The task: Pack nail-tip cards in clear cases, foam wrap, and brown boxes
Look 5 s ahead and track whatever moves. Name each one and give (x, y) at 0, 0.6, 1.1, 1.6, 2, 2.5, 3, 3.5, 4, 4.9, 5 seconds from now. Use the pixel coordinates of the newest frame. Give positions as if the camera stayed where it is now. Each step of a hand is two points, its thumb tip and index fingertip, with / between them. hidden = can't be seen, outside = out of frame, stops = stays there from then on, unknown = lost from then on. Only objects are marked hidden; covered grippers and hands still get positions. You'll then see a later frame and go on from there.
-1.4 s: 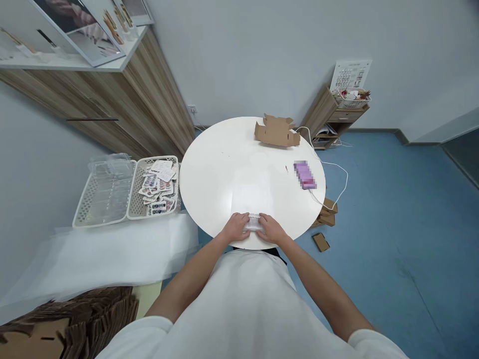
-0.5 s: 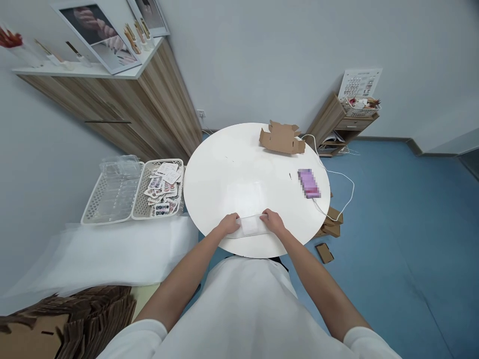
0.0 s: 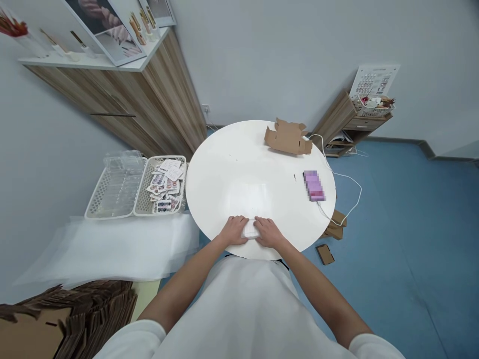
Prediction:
white foam wrap around a clear case: (251, 228) (251, 214) (254, 213) (255, 213) (254, 214) (252, 215) (260, 206) (260, 206) (260, 207) (260, 215) (259, 214)
left hand: (247, 241)/(250, 223) (240, 209)/(239, 207) (251, 227)/(255, 217) (258, 237)/(262, 224) (256, 237)/(261, 225) (245, 224)/(229, 219) (261, 223)/(261, 221) (261, 229)/(265, 221) (255, 223)/(261, 215) (257, 215)/(257, 215) (256, 213)/(251, 208)
right hand: (258, 240)/(254, 226) (264, 211)/(262, 211) (267, 220)/(279, 209) (268, 219)/(268, 216) (265, 224)/(264, 215) (263, 227)/(263, 212) (262, 225)/(260, 212) (263, 215)/(263, 212) (265, 222)/(261, 216) (266, 214)/(267, 223) (266, 213)/(265, 217)

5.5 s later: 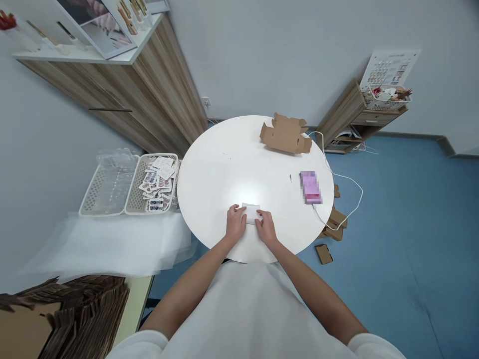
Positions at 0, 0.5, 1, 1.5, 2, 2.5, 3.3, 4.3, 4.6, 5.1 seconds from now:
white foam wrap around a clear case: (251, 213) (250, 214) (236, 208) (198, 193) (193, 189) stops
brown cardboard mailer box: (26, 330) (26, 330) (26, 330) (26, 330) (26, 330) (26, 330) (26, 330) outside outside outside
left hand: (244, 217)/(245, 209) (239, 216)/(236, 209) (228, 214)/(229, 210) (192, 206)/(189, 196) (190, 208)/(185, 194) (190, 214)/(185, 200) (137, 288)/(132, 278) outside outside outside
right hand: (258, 222)/(257, 212) (258, 229)/(258, 215) (243, 217)/(244, 207) (199, 204)/(203, 193) (194, 201)/(199, 190) (197, 208)/(202, 195) (156, 274)/(150, 265) (15, 319)/(22, 313) outside (15, 323)/(35, 290)

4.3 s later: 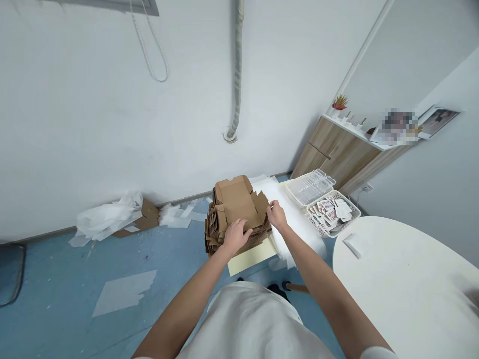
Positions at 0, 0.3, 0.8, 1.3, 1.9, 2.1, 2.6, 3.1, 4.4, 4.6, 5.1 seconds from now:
brown cardboard mailer box: (239, 203) (242, 203) (247, 209) (277, 221) (389, 306) (408, 340) (414, 346) (411, 343) (407, 338) (410, 337) (404, 334)
left hand: (251, 231)/(249, 223) (248, 223)/(250, 225) (257, 235)/(260, 237) (252, 230)/(244, 213) (358, 289)/(362, 271) (385, 316)/(387, 293) (396, 323)/(390, 296) (375, 346)/(390, 340) (389, 341)/(417, 335) (388, 340)/(416, 334) (390, 338)/(391, 299)
right hand: (270, 208)/(269, 207) (271, 212)/(272, 208) (277, 213)/(280, 206) (314, 231)/(311, 217) outside/(452, 356) outside outside outside outside outside outside/(430, 355)

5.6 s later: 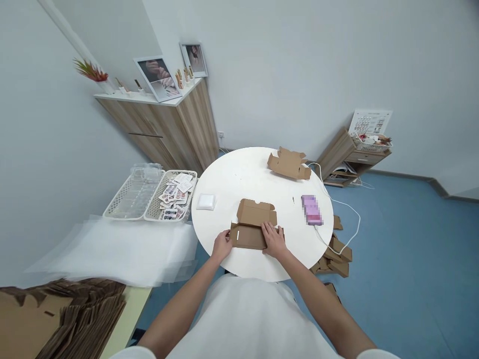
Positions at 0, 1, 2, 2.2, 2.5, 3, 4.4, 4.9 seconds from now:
left hand: (230, 239)/(232, 231) (233, 240)/(232, 236) (234, 241)/(232, 235) (242, 256)/(235, 226) (242, 257)/(240, 225) (244, 257)/(240, 225) (242, 259)/(239, 226) (241, 260)/(239, 229)
right hand: (264, 253)/(261, 225) (260, 262)/(256, 229) (260, 263)/(254, 233) unknown

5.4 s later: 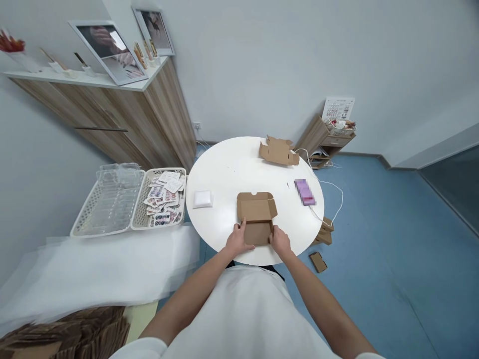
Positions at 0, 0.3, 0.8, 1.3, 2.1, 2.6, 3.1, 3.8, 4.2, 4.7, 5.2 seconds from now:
white foam wrap around a clear case: (203, 198) (203, 198) (203, 198) (203, 198) (203, 198) (203, 199) (207, 202) (272, 208) (277, 217) stops
brown cardboard mailer box: (257, 219) (257, 218) (265, 214) (272, 210) (275, 206) stops
left hand: (255, 248)/(245, 220) (258, 250)/(245, 219) (261, 239)/(255, 225) (269, 233)/(263, 220) (213, 216)/(202, 212) (202, 209)/(193, 200) (200, 210)/(199, 202) (268, 219)/(265, 210) (277, 226)/(276, 226) (279, 230)/(270, 220) (276, 222)/(274, 220)
right hand: (274, 235)/(273, 232) (273, 235)/(275, 223) (285, 231)/(282, 220) (290, 225)/(290, 214) (253, 216)/(251, 208) (210, 202)/(212, 197) (215, 204)/(215, 200) (282, 214)/(279, 208) (287, 223)/(283, 217) (286, 225)/(283, 223) (287, 225)/(284, 222)

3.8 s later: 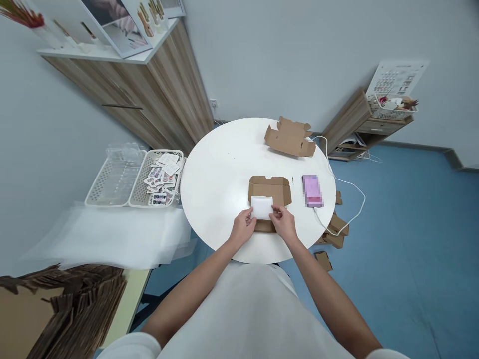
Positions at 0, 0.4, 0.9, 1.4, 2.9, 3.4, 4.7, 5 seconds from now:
white foam wrap around a clear case: (262, 207) (269, 216) (269, 217) (271, 218) (272, 223) hidden hidden hidden
brown cardboard mailer box: (269, 201) (269, 201) (269, 201) (269, 201) (273, 218) (271, 220) (253, 229) (254, 224)
left hand: (254, 219)/(254, 208) (266, 227)/(265, 226) (269, 231)/(262, 218) (265, 222)/(265, 220) (253, 206)/(257, 211) (260, 229)/(257, 216) (235, 222)/(231, 231) (235, 213)/(233, 213)
right hand: (272, 215)/(272, 208) (280, 224)/(277, 217) (279, 226)/(277, 223) (280, 226)/(278, 223) (298, 210)/(289, 210) (293, 230)/(288, 216) (273, 226)/(270, 228) (267, 231)/(272, 216)

